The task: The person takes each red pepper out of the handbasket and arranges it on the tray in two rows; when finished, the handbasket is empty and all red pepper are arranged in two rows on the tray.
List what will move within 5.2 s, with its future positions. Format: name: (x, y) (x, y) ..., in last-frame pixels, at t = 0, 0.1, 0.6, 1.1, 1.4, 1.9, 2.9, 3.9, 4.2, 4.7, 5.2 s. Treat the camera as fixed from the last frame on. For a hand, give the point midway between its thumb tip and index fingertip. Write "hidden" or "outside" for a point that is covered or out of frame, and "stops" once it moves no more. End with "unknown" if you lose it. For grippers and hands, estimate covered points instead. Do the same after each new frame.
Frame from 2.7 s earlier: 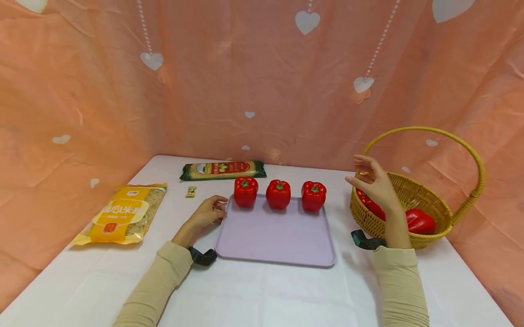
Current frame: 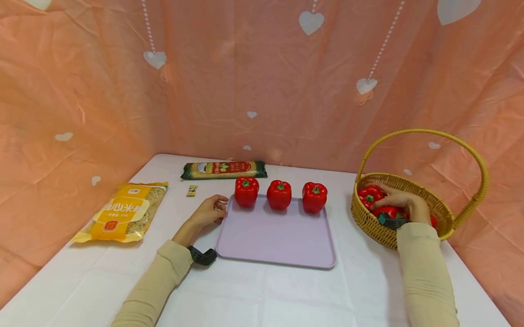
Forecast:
red bell pepper: (371, 197) (371, 197) (373, 189) (380, 171) (368, 172) (341, 170) (253, 188) (240, 205) (239, 210) stops
right hand: (368, 194) (368, 195) (374, 184) (381, 168) (368, 166) (340, 163) (253, 184) (240, 204) (238, 209) stops

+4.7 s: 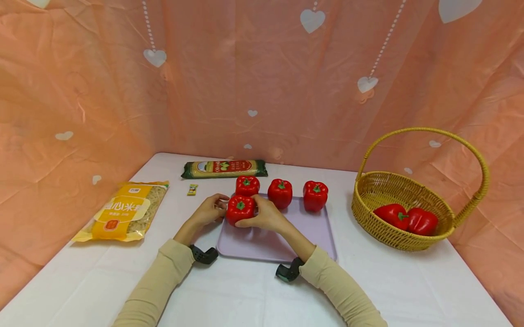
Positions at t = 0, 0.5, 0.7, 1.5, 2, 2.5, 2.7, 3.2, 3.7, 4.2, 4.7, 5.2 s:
right hand: (239, 211) (240, 211) (241, 211) (243, 212) (247, 214) (258, 209) (266, 205) (301, 190) (364, 179) (390, 182) (383, 195) (379, 209)

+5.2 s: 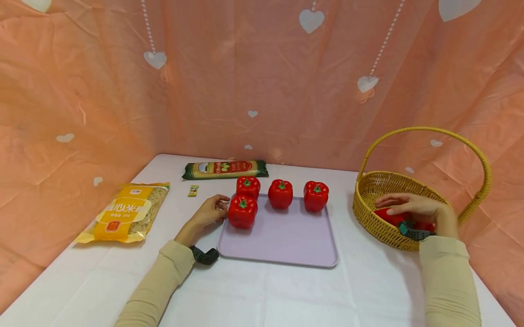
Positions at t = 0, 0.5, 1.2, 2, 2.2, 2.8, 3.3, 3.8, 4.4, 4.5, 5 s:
red bell pepper: (391, 215) (388, 213) (387, 207) (384, 177) (369, 178) (318, 195) (296, 203) (286, 210) (282, 215) stops
right hand: (380, 209) (378, 202) (385, 208) (381, 177) (364, 178) (314, 193) (295, 200) (284, 210) stops

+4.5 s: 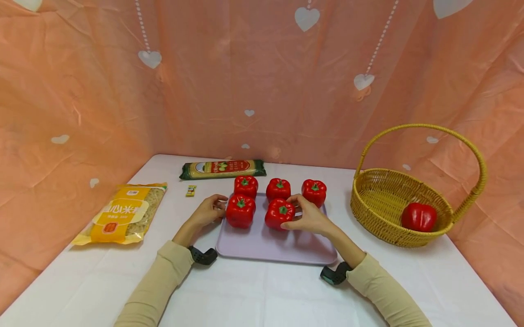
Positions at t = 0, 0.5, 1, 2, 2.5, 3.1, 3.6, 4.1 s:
right hand: (282, 213) (281, 211) (281, 211) (281, 213) (285, 213) (316, 204) (367, 183) (398, 177)

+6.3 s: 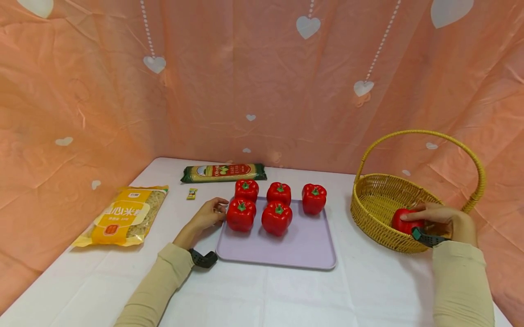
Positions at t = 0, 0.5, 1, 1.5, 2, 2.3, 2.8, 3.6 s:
red bell pepper: (409, 221) (403, 210) (380, 189) (347, 198) (325, 211) (319, 217) (318, 218) hidden
right hand: (406, 214) (401, 203) (379, 186) (345, 196) (322, 209) (316, 216) (314, 217) unknown

